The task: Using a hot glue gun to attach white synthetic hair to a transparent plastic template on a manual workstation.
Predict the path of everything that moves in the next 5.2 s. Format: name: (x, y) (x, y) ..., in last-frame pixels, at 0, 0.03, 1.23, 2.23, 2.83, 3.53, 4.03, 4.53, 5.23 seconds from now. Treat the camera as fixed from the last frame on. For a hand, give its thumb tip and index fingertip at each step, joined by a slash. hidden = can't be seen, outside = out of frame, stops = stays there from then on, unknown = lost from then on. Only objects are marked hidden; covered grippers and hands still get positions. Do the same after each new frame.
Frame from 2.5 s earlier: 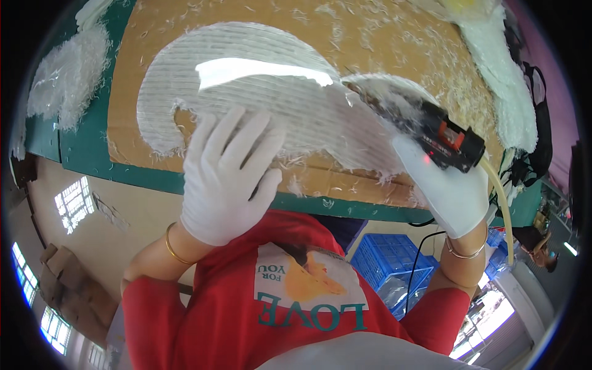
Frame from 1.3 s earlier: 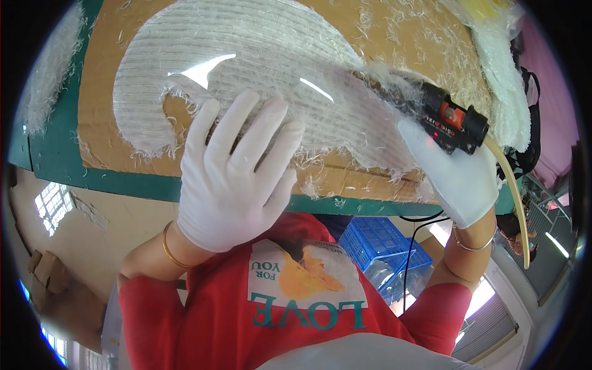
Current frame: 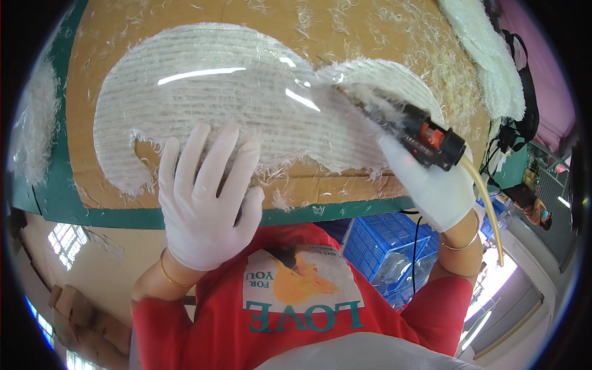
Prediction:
black and orange hot glue gun: (419, 134) (425, 130) (481, 156) stops
mustache-shaped clear template with white synthetic hair: (287, 113) (288, 110) (296, 110) (294, 109) (285, 108) (293, 108) (291, 107) (302, 106) (306, 112)
left hand: (239, 188)/(246, 145) (237, 188)/(246, 144) (261, 189)/(271, 144) (249, 185)/(267, 157) (257, 193)/(267, 163) (297, 190)/(308, 157) (297, 188)/(308, 161) (299, 190)/(322, 148) (300, 189)/(319, 148)
right hand: (386, 150)/(381, 124) (389, 148)/(383, 121) (494, 151)/(493, 152) (336, 156)/(347, 116) (339, 155)/(347, 118) (341, 159)/(344, 125) (347, 74)/(333, 39) (349, 81)/(349, 78) (395, 146)/(367, 110)

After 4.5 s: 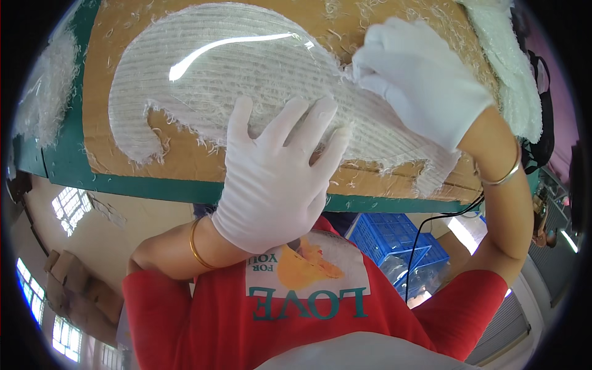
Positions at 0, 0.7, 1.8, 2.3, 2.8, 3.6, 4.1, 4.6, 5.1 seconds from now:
mustache-shaped clear template with white synthetic hair: (319, 92) (322, 98) (343, 109) (353, 115) (362, 123) (332, 118) (354, 137) stops
left hand: (308, 174)/(335, 135) (308, 173)/(332, 135) (334, 119)/(367, 100) (350, 96)/(393, 64) (399, 109)/(437, 51) (366, 91)/(418, 68) (373, 105)/(408, 109) (382, 102)/(415, 85) (381, 96)/(420, 92)
right hand: (367, 74)/(367, 70) (406, 142)/(382, 103) (417, 78)/(415, 73) (448, 95)/(437, 63) (429, 93)/(432, 67) (412, 166)/(413, 136) (438, 149)/(436, 124) (429, 105)/(433, 101) (461, 142)/(460, 115)

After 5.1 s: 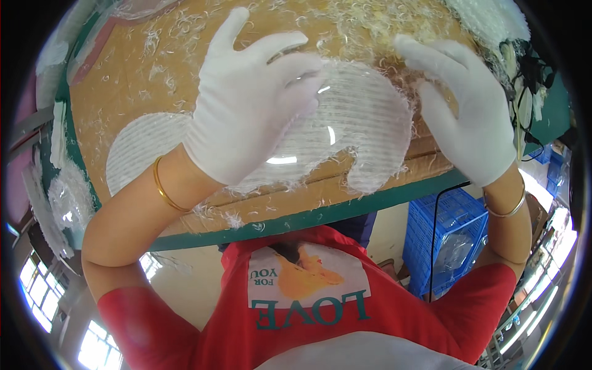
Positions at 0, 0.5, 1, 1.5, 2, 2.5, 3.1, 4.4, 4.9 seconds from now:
mustache-shaped clear template with white synthetic hair: (273, 153) (275, 143) (268, 151) (270, 154) (286, 131) (280, 132) (279, 155) (276, 162) (264, 159)
left hand: (291, 99)/(325, 67) (290, 88)/(345, 81) (308, 84)/(351, 81) (338, 63)/(382, 59) (331, 137)/(355, 115) (325, 135)/(353, 115) (373, 93)/(410, 99) (350, 127)/(379, 122) (343, 129)/(360, 125)
right hand: (417, 91)/(393, 58) (379, 101)/(388, 64) (383, 92)/(382, 83) (440, 134)/(419, 89) (427, 151)/(423, 108) (410, 151)/(408, 114) (405, 184)/(388, 147) (373, 197)/(354, 168) (380, 158)/(363, 150)

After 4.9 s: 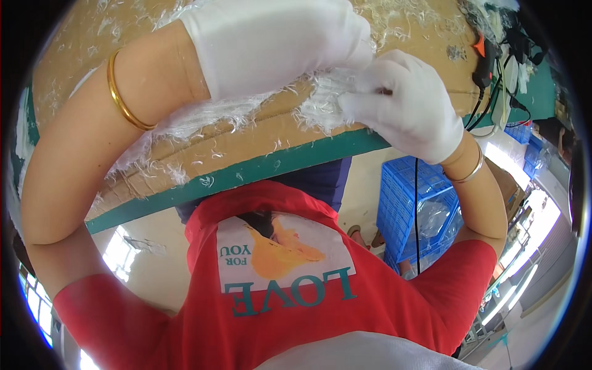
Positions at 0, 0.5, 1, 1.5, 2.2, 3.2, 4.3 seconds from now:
mustache-shaped clear template with white synthetic hair: (222, 109) (186, 68) (209, 100) (186, 92) (187, 80) (149, 108) (170, 108)
left hand: (322, 68)/(342, 63) (300, 112)/(340, 72) (338, 79)/(336, 67) (298, 158)/(317, 109) (259, 135)/(266, 70) (101, 132)/(95, 107) (137, 113)/(140, 83)
right hand: (363, 110)/(344, 98) (363, 96)/(357, 73) (342, 141)/(323, 115) (337, 144)/(334, 122) (350, 127)/(339, 99) (493, 68)/(500, 59) (192, 63)/(183, 55)

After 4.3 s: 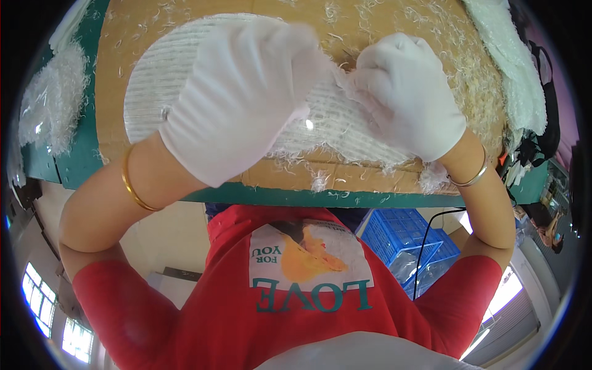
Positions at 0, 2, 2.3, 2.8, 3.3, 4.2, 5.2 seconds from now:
mustache-shaped clear template with white synthetic hair: (328, 116) (317, 108) (305, 107) (317, 101) (296, 99) (296, 91) (312, 98)
left hand: (290, 97)/(320, 75) (263, 34)/(277, 29) (254, 84)/(277, 28) (115, 122)/(93, 83) (197, 162)/(193, 133) (204, 170)/(180, 118) (235, 107)/(270, 60)
right hand: (361, 91)/(359, 80) (305, 130)/(319, 64) (312, 124)/(316, 57) (312, 120)/(318, 66) (291, 131)/(293, 78) (246, 123)/(225, 84) (307, 145)/(303, 82)

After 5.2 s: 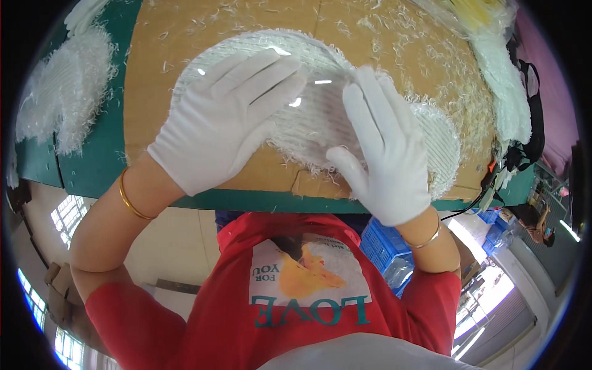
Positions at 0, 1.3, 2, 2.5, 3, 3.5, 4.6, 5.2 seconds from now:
black and orange hot glue gun: (489, 177) (517, 162) (324, 44) (329, 43) (336, 46) (364, 44) (414, 67) (415, 69)
mustache-shaped clear template with white synthetic hair: (338, 120) (349, 140) (287, 119) (291, 119) (296, 122) (315, 117) (339, 123) (337, 124)
left hand: (260, 124)/(299, 80) (257, 135)/(244, 89) (254, 146)/(240, 105) (253, 147)/(257, 111) (258, 147)/(259, 105) (280, 147)/(270, 101) (270, 145)/(266, 95) (271, 144)/(266, 95)
right hand: (328, 164)/(331, 104) (524, 162)/(514, 139) (285, 83)/(293, 81) (286, 78)/(304, 85) (294, 79)/(309, 83) (317, 74)/(332, 77) (374, 88)/(379, 88) (378, 93)/(386, 92)

